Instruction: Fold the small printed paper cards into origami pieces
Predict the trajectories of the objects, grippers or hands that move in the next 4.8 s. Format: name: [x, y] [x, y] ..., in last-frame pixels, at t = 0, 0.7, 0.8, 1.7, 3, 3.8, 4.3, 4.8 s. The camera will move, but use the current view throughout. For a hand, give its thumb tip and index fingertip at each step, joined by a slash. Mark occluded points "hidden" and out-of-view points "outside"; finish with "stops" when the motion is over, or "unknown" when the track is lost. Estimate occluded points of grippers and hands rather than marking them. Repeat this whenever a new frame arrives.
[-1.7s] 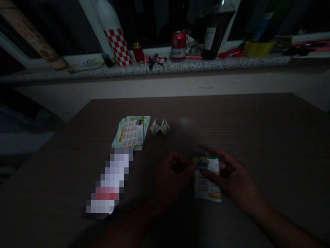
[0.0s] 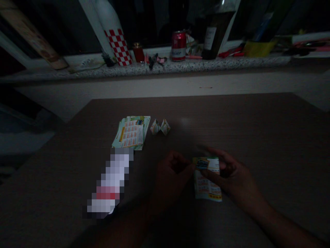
small printed paper card: [208, 179] [208, 179] [208, 179] [208, 178] [198, 175] [194, 178] [195, 178] [200, 180]
left hand: [195, 167]/[186, 164] [194, 166]/[186, 164] [194, 166]/[186, 164] [193, 165]/[186, 163] [183, 159]/[177, 158] [184, 163]/[180, 164] [182, 163]/[181, 164] [199, 181]/[198, 186]
right hand: [203, 169]/[206, 149] [203, 169]/[206, 149] [203, 169]/[206, 149] [204, 170]/[206, 149] [206, 168]/[211, 158] [204, 173]/[202, 162] [204, 173]/[203, 168] [205, 170]/[203, 168]

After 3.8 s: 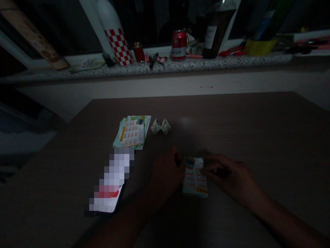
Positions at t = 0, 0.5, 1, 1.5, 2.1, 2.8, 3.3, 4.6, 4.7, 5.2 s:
small printed paper card: [195, 176] [195, 177] [200, 179] [201, 178] [201, 178] [201, 178] [199, 180] [189, 165] [188, 165] [202, 168]
left hand: [184, 162]/[180, 163] [183, 162]/[182, 163] [199, 180]/[199, 185] [198, 180]/[194, 184] [199, 180]/[200, 182] [199, 180]/[199, 183] [195, 178]/[196, 157] [203, 172]/[202, 172] [202, 172]/[202, 171] [195, 166]/[195, 167]
right hand: [205, 172]/[203, 161] [205, 172]/[204, 167] [205, 169]/[204, 167] [205, 155]/[205, 151] [207, 174]/[204, 161] [212, 192]/[203, 158] [210, 188]/[199, 161] [211, 176]/[207, 174] [211, 177]/[207, 176] [213, 175]/[210, 177]

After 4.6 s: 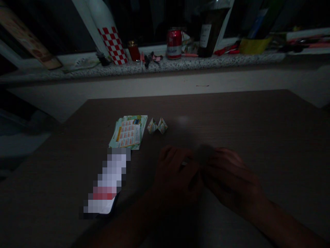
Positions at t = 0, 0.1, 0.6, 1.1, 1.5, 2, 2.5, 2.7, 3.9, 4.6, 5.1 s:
small printed paper card: [185, 164] [183, 164] [197, 166] [194, 163] [198, 162] [201, 165] [206, 174] [205, 171] [186, 148] hidden hidden
left hand: [198, 171]/[197, 170] [197, 171]/[196, 170] [190, 165]/[190, 166] [175, 154]/[174, 156] [182, 160]/[180, 149] [190, 167]/[191, 167] [200, 179]/[203, 181] [195, 175]/[196, 179] [201, 184]/[203, 163] [191, 175]/[190, 173] [192, 179]/[191, 179]
right hand: [206, 175]/[201, 173] [205, 176]/[201, 174] [207, 173]/[205, 175] [211, 173]/[209, 174] [215, 169]/[212, 168] [213, 172]/[211, 168] [213, 174]/[213, 175] [217, 170]/[219, 171] [205, 169]/[192, 159] [202, 178]/[197, 177] [202, 180]/[202, 183]

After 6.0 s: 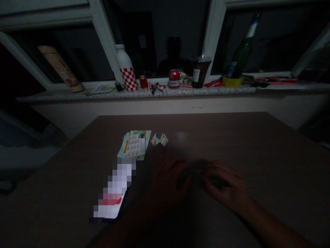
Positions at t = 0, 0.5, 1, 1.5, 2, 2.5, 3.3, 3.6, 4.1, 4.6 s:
small printed paper card: [196, 174] [196, 170] [196, 174] [196, 172] [190, 170] [198, 195] [197, 186] [195, 181] stops
left hand: [189, 176]/[190, 169] [184, 175]/[183, 176] [188, 180]/[188, 180] [186, 174]/[184, 175] [176, 161]/[178, 162] [189, 170]/[187, 173] [196, 179]/[194, 180] [193, 174]/[191, 175] [192, 174]/[193, 176] [191, 172]/[191, 175]
right hand: [204, 178]/[204, 180] [208, 169]/[211, 172] [203, 175]/[204, 178] [208, 169]/[206, 172] [206, 167]/[203, 165] [207, 191]/[197, 180] [201, 181]/[201, 173] [201, 177]/[200, 175] [202, 177]/[200, 177] [203, 178]/[201, 180]

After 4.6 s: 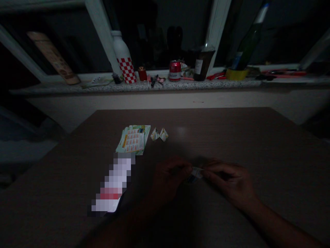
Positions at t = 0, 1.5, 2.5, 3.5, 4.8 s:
small printed paper card: [195, 174] [194, 173] [194, 173] [190, 167] [193, 165]
left hand: [191, 168]/[192, 171] [187, 164]/[187, 166] [189, 167]/[191, 169] [183, 162]/[184, 163] [179, 161]/[182, 157]
right hand: [204, 174]/[202, 176] [203, 173]/[202, 173] [198, 173]/[198, 177] [198, 170]/[196, 174] [204, 165]/[199, 162]

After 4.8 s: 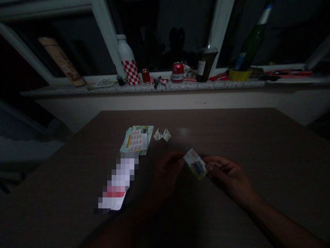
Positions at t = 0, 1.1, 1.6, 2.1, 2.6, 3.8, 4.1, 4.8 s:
small printed paper card: [196, 165] [196, 172] [199, 172] [201, 176] [201, 177] [197, 177] stops
left hand: [183, 160]/[185, 157] [192, 168]/[191, 163] [188, 170]/[191, 162] [191, 175]/[193, 165] [193, 171]/[190, 169] [186, 188]/[190, 189] [186, 188]/[192, 187] [191, 175]/[189, 175]
right hand: [207, 165]/[202, 162] [202, 175]/[195, 165] [212, 167]/[200, 167] [212, 166]/[205, 173] [201, 174]/[201, 165] [198, 175]/[194, 172] [200, 183]/[193, 176] [202, 183]/[194, 174]

